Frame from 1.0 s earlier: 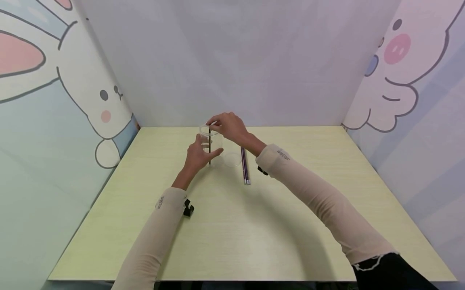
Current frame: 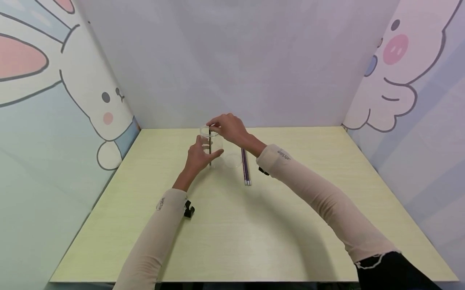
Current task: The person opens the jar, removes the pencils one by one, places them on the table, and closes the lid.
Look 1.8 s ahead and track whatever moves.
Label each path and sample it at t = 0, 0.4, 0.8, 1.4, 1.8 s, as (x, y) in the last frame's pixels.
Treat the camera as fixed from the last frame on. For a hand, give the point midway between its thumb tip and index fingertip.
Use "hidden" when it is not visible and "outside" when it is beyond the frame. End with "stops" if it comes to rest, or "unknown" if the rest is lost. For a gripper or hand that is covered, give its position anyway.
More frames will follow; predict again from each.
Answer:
dark striped pencil: (210, 147) (211, 145) (212, 143) (213, 137) (213, 131)
right hand: (207, 127) (207, 125) (207, 122) (209, 115) (210, 107)

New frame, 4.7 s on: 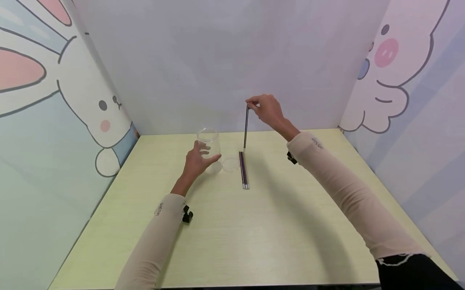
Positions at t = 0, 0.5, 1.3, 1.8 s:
dark striped pencil: (246, 127) (248, 139) (247, 153) (248, 159)
right hand: (247, 102) (247, 116) (245, 129) (245, 134)

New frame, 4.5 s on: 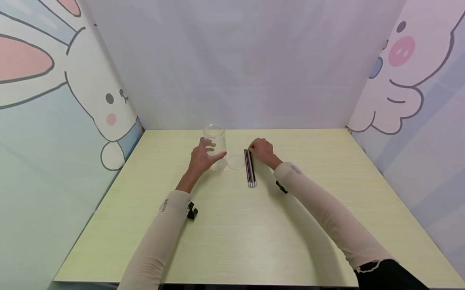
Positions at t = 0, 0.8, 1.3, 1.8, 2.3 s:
right hand: (251, 148) (250, 147) (244, 145) (230, 158) (229, 163)

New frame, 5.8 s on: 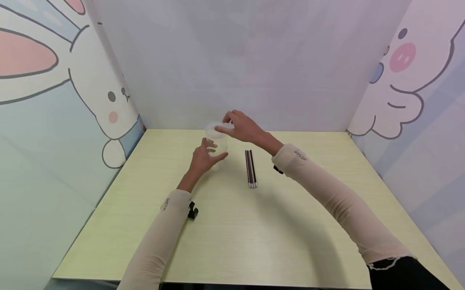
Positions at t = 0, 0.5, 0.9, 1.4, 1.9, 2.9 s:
right hand: (220, 126) (207, 128) (207, 129) (208, 130) (214, 131) (210, 130)

